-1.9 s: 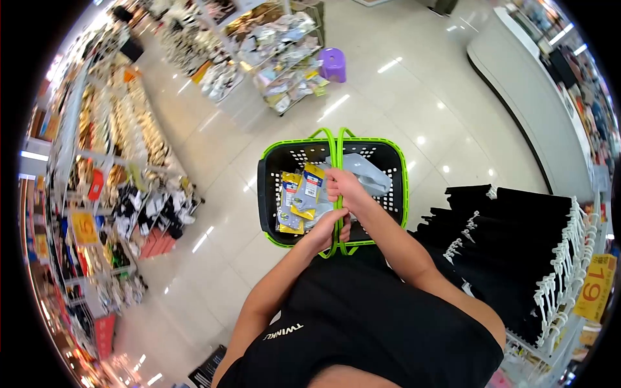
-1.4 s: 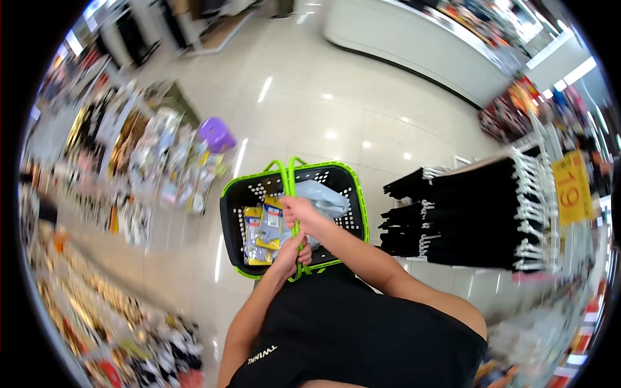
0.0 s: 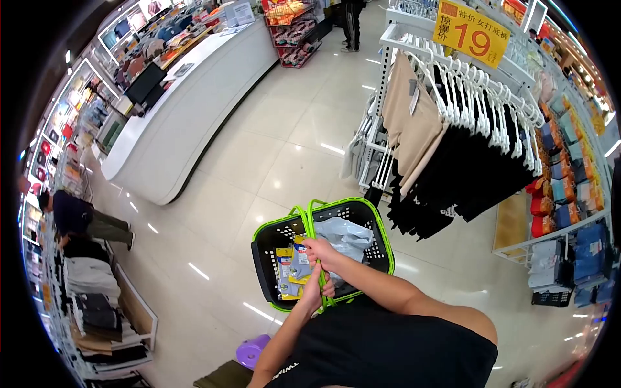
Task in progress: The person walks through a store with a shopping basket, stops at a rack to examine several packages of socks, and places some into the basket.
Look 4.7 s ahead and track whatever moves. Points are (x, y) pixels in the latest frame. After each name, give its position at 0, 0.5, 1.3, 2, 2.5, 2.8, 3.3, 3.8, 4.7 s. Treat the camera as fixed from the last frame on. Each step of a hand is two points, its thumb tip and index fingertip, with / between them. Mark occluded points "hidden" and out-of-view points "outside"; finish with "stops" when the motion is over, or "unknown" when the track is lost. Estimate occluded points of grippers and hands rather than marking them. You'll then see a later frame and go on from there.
black and green shopping basket: (322, 253) (313, 213) (276, 158) (263, 123) (270, 103) (280, 97) (291, 78) (299, 65) (329, 67)
left hand: (318, 263)/(327, 278) (307, 219)/(312, 235) (269, 164)/(262, 177) (259, 128)/(252, 137) (267, 107)/(260, 114) (276, 99)/(268, 105) (285, 79)/(276, 83) (293, 67)/(285, 71) (325, 66)/(318, 66)
right hand: (304, 241)/(309, 247) (299, 196)/(305, 202) (278, 145)/(277, 152) (268, 113)/(267, 118) (276, 96)/(275, 99) (288, 91)/(286, 94) (300, 75)/(296, 78) (306, 63)/(303, 66) (337, 67)/(334, 67)

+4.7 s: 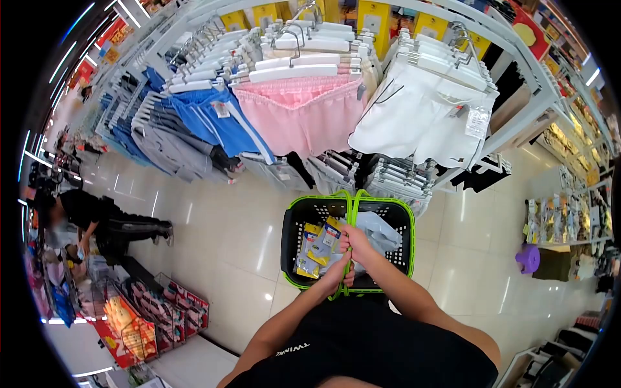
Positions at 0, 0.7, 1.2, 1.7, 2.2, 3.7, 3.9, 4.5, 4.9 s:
black and green shopping basket: (347, 243) (298, 256) (289, 255) (284, 252) (282, 257) (285, 264) (288, 266) (293, 266) (293, 265)
left hand: (349, 253)/(351, 268) (301, 263)/(297, 279) (297, 264)/(295, 278) (291, 259)/(291, 273) (289, 262)/(290, 277) (293, 270)/(294, 283) (294, 268)/(294, 282) stops
right hand: (341, 227)/(346, 234) (304, 236)/(306, 244) (302, 234)/(304, 242) (289, 228)/(293, 235) (286, 233)/(291, 240) (293, 239)/(297, 247) (293, 238)/(296, 245) (297, 239)/(301, 247) (298, 237)/(302, 245)

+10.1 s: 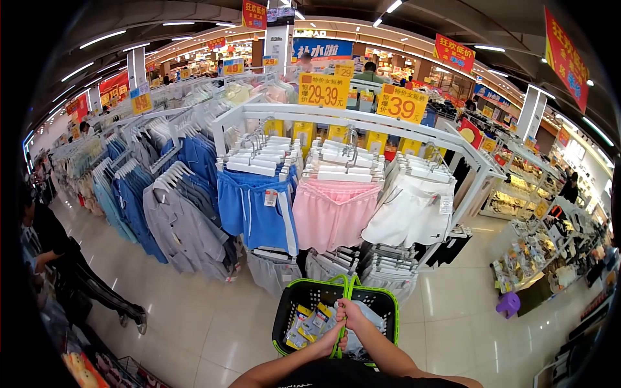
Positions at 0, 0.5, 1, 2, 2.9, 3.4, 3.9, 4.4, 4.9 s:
black and green shopping basket: (336, 320) (336, 320) (335, 315) (296, 306) (323, 318) (409, 343) (462, 361) (487, 343) (503, 315)
left hand: (345, 321)/(345, 334) (344, 320)/(345, 333) (345, 317)/(345, 330) (308, 309)/(308, 322) (335, 323)/(333, 336) (413, 348)/(406, 360) (458, 364)/(449, 372) (484, 346)/(477, 353) (502, 322)/(496, 330)
right hand: (338, 300)/(342, 305) (337, 299)/(341, 305) (338, 296)/(342, 302) (304, 288)/(308, 294) (333, 302)/(335, 308) (417, 328)/(417, 334) (470, 347)/(467, 353) (493, 332)/(492, 337) (508, 309)/(507, 312)

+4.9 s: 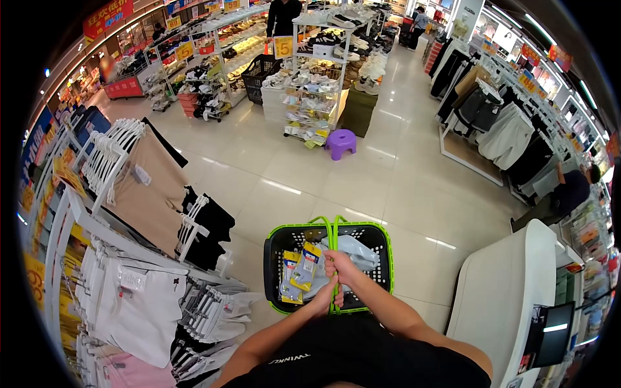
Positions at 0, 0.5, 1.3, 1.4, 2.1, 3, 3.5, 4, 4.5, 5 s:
black and green shopping basket: (329, 267) (307, 213) (274, 173) (270, 177) (252, 217) (258, 222) (261, 213) (260, 207) (263, 203) (268, 187)
left hand: (337, 275)/(341, 290) (313, 222)/(320, 235) (280, 177)/(291, 183) (276, 179)/(287, 184) (259, 212)/(272, 215) (265, 215)/(279, 217) (266, 207)/(280, 209) (267, 202)/(280, 205) (270, 197)/(282, 202) (277, 185)/(287, 191)
right hand: (325, 252)/(330, 257) (298, 203)/(304, 207) (261, 175)/(267, 175) (256, 178)/(263, 178) (237, 214)/(244, 212) (244, 217)/(250, 215) (245, 209)/(251, 207) unknown

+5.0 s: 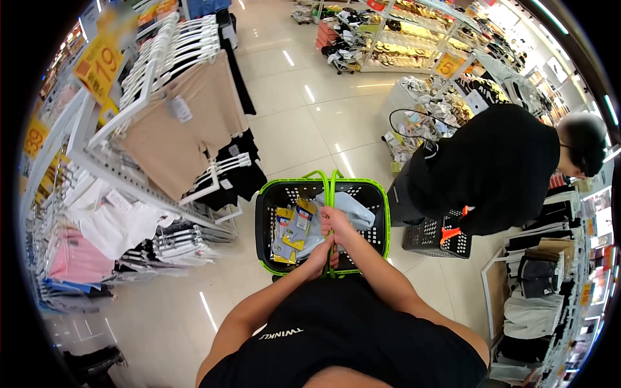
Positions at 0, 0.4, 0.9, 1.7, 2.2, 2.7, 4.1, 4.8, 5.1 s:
black and green shopping basket: (322, 226) (338, 188) (347, 146) (309, 69) (275, 46) (239, 45) (144, 77) (119, 102) (112, 113)
left hand: (332, 234)/(335, 249) (346, 196)/(349, 210) (353, 153)/(355, 165) (317, 77)/(319, 82) (284, 51)/(285, 53) (251, 45)/(253, 46) (152, 70)/(155, 70) (123, 94)/(126, 93) (115, 104)/(118, 102)
right hand: (320, 208)/(325, 215) (336, 173)/(340, 179) (345, 134)/(348, 139) (300, 65)/(305, 66) (262, 47)/(267, 46) (229, 47)/(233, 45) (138, 82)/(140, 79) (115, 107)/(116, 104) (108, 118)/(108, 115)

